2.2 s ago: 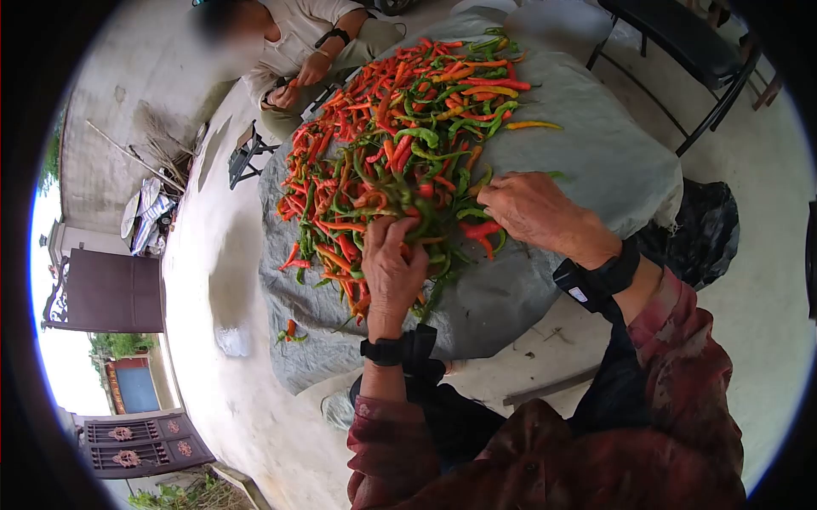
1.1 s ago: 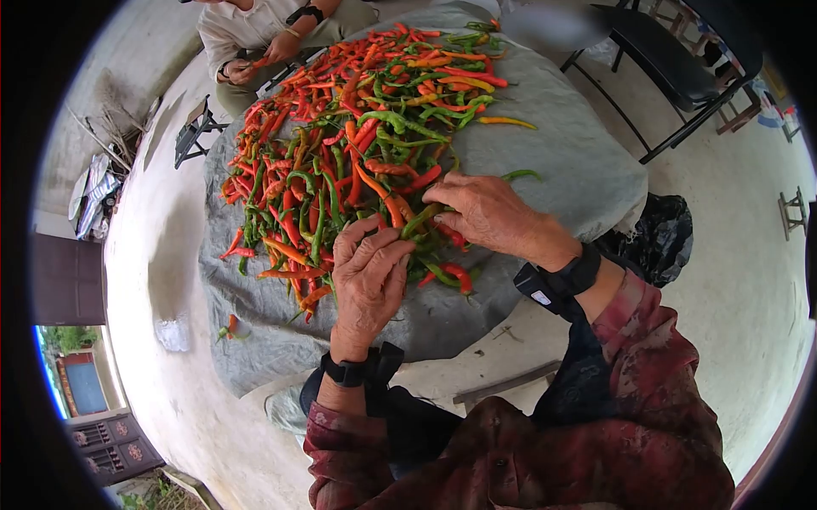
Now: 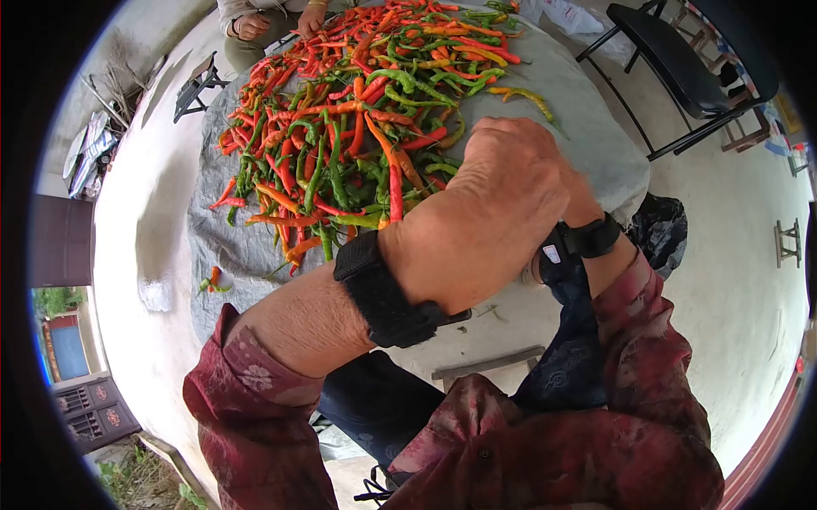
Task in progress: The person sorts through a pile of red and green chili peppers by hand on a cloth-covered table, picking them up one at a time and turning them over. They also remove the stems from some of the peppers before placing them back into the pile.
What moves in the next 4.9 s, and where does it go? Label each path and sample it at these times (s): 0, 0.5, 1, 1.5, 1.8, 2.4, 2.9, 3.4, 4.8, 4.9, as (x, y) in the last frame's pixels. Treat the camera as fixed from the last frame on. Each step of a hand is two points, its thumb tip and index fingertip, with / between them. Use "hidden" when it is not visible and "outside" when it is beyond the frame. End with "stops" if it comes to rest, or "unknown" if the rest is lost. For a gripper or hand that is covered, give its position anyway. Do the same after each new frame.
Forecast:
left hand: (506, 208)/(518, 195) (595, 205)/(610, 184) (471, 379)/(469, 367) (462, 364)/(467, 351) outside outside outside outside (489, 410)/(459, 388) (473, 465)/(450, 437)
right hand: (481, 151)/(483, 139) (445, 227)/(439, 214) (478, 293)/(466, 277) (533, 367)/(527, 352) (516, 420)/(507, 399) (424, 251)/(416, 222) (423, 201)/(428, 177) (423, 195)/(429, 166) (431, 191)/(432, 163) (430, 192)/(432, 166)

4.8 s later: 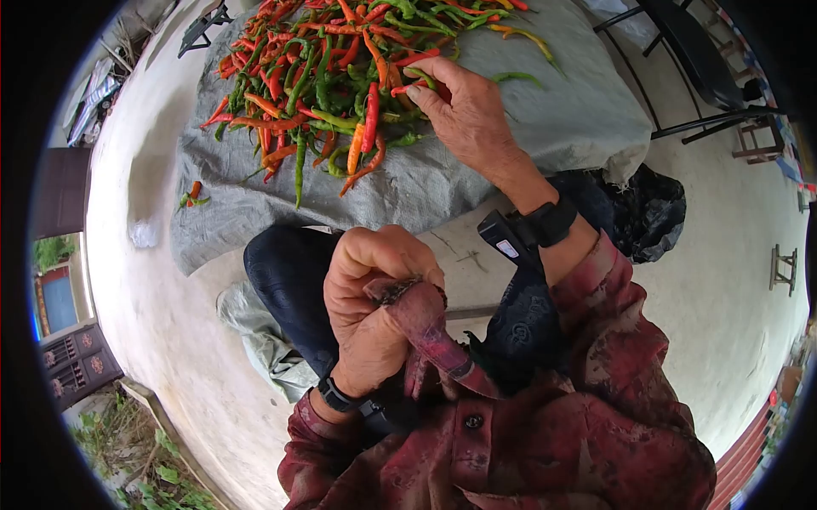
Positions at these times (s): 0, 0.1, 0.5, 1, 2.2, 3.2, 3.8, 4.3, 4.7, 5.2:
short green chili pepper: (419, 75) (419, 77) hidden hidden (440, 2) hidden hidden hidden hidden hidden
handful of mixed chili peppers: hidden hidden hidden hidden outside outside outside (382, 37) (400, 38) (400, 38)
left hand: (425, 296)/(396, 271) (384, 357)/(366, 319) outside outside (384, 155)/(392, 132) (328, 67)/(330, 60) (359, 73)/(362, 60) (319, 84)/(318, 71) (336, 83)/(337, 73) (380, 89)/(362, 64)
right hand: (406, 87)/(411, 64) (405, 89)/(411, 66) (404, 97)/(409, 83) (403, 99)/(407, 81) (418, 11)/(414, 8) outside (356, 5)/outside (380, 97)/(349, 59) (394, 100)/(372, 56) (412, 59)/(430, 69)

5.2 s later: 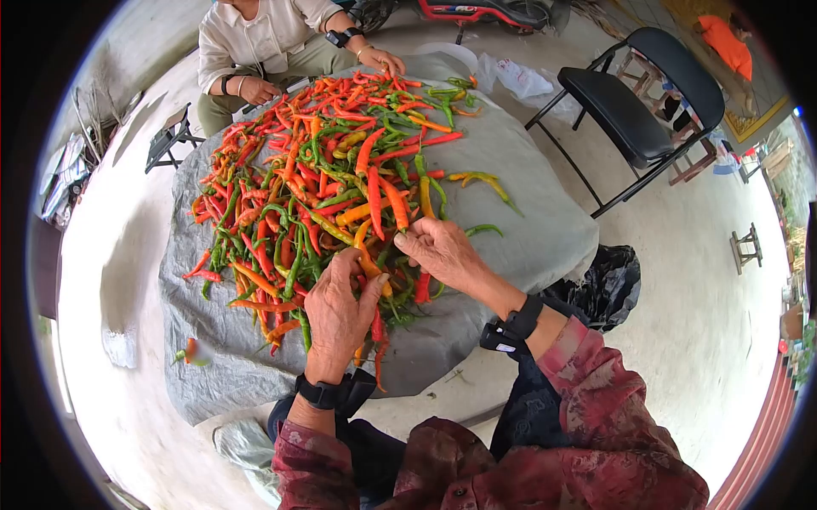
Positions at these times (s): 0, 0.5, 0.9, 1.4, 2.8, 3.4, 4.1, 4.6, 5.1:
smooth orange chili pepper: (396, 204) (410, 178) (480, 148) (470, 183) (475, 200) stops
slender orange-red chili pepper: hidden hidden hidden hidden (419, 176) (427, 176) (461, 152) (478, 169) (478, 169)
yellow-orange chili pepper: (370, 266) (370, 266) (370, 266) (362, 260) (342, 262) (362, 257) (365, 261) stops
small light green chili pepper: hidden hidden hidden (425, 190) (431, 160) (491, 160) stops
left hand: (376, 276)/(356, 253) (372, 278)/(367, 260) (375, 278)/(368, 263) (371, 287)/(368, 274) (355, 291)/(353, 277) (373, 289)/(371, 274) stops
right hand: (397, 240)/(411, 241) (437, 212)/(436, 222) (501, 176)/(498, 183) (425, 213)/(440, 194) (430, 188)/(435, 189) (453, 180)/(449, 166) (489, 169)/(491, 159) (453, 236)/(444, 232) (510, 198)/(502, 183)

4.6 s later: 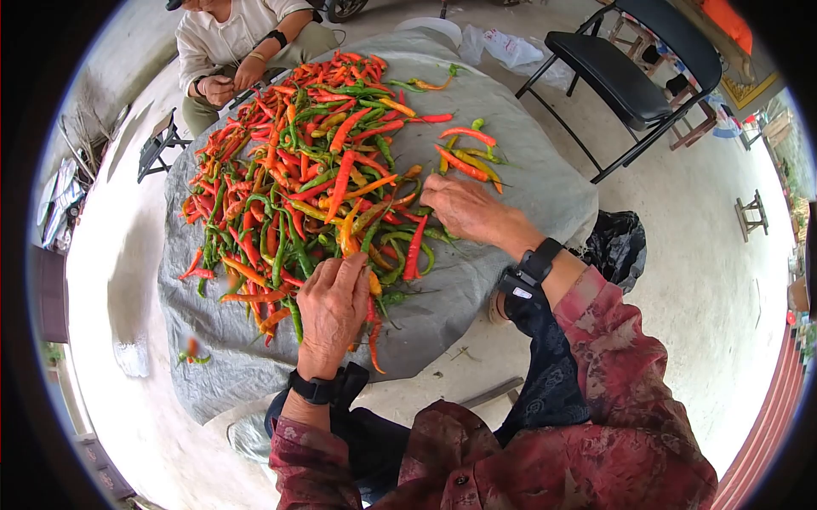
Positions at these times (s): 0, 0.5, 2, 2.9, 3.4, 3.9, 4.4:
curved green chili pepper: (418, 221) (418, 221) (458, 170) (477, 165) (477, 165) (477, 165) hidden
yellow-orange chili pepper: (350, 238) (346, 241) (345, 239) (363, 251) (465, 110) (492, 113) (492, 113)
left hand: (363, 271)/(360, 257) (357, 270)/(354, 256) (356, 270)/(352, 258) (338, 259)/(335, 245) (297, 253)/(299, 239) (320, 259)/(320, 250) (324, 269)/(325, 259)
right hand: (441, 208)/(430, 204) (497, 164)/(487, 148) (500, 159)/(497, 150) (370, 270)/(382, 266) (455, 156)/(456, 170) (406, 220)/(411, 206) (411, 185)/(418, 174)

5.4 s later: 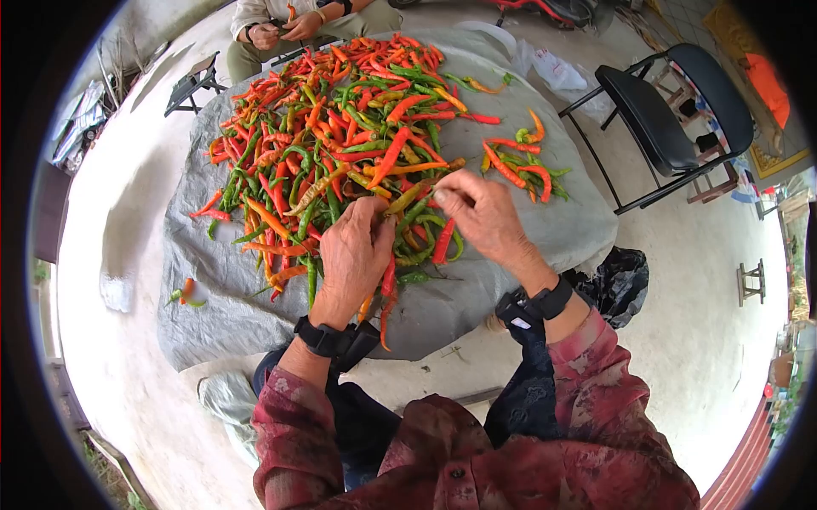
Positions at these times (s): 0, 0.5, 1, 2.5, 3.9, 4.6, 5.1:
thin olive-yellow chili pepper: (408, 198) (439, 148) (398, 197) hidden hidden hidden hidden
long red-orange chili pepper: (392, 154) (392, 154) (392, 154) (407, 168) (383, 201) (466, 142) (515, 124)
left hand: (386, 223)/(381, 205) (369, 245)/(365, 231) (377, 237)/(370, 229) (391, 185)/(386, 164) (375, 226)/(366, 214) (375, 224)/(368, 200) (333, 211)/(331, 200)
right hand: (433, 195)/(442, 192) (416, 164)/(420, 180) (387, 207)/(384, 218) (492, 166)/(485, 173) (411, 199)/(420, 155) (508, 133)/(493, 140) (549, 131)/(542, 131)

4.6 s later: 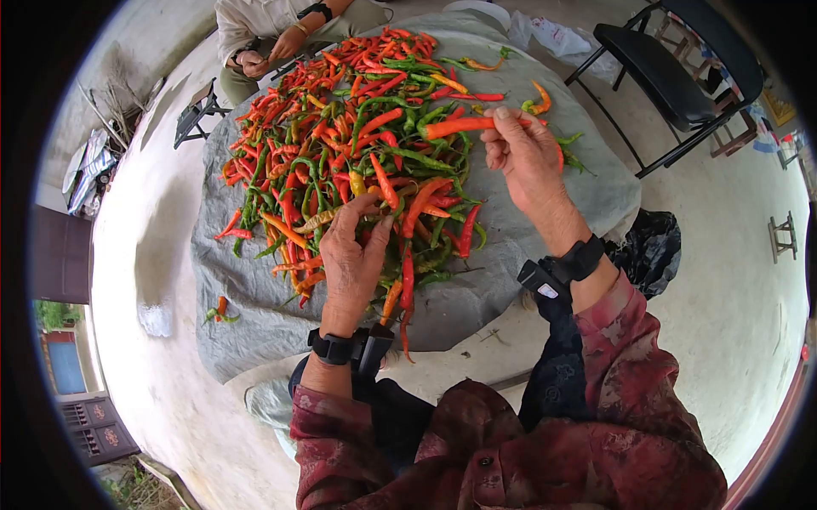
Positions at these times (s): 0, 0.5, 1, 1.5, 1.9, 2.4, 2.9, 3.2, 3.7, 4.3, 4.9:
long red-orange chili pepper: (457, 126) (510, 98) (512, 125) stops
wrinkled yellow chili pepper: (357, 186) (357, 186) (351, 188) (395, 197) (398, 210) (429, 156) (496, 86) (524, 92) stops
wrinkled bright green chili pepper: (426, 126) (426, 126) (426, 126) (426, 126) (426, 126) (426, 126) (426, 126) (427, 127) (444, 105) (498, 114) (498, 114)
left hand: (385, 221)/(374, 199) (342, 216)/(338, 205) (352, 198)/(337, 182) (386, 220)/(385, 183) (382, 218)/(382, 179) (407, 211)/(389, 201) (396, 220)/(384, 202) (361, 228)/(355, 205) (360, 226)/(350, 207) (368, 222)/(358, 205) (366, 230)/(355, 208)
right hand: (502, 109)/(490, 119) (549, 99)/(542, 101) (458, 162)/(456, 152) (388, 221)/(407, 227) (412, 223)/(422, 214) (466, 165)/(474, 167) (509, 107)/(494, 119) (447, 146)/(450, 129) (443, 133)/(449, 125) (459, 151)/(457, 139) (452, 144)/(443, 134)

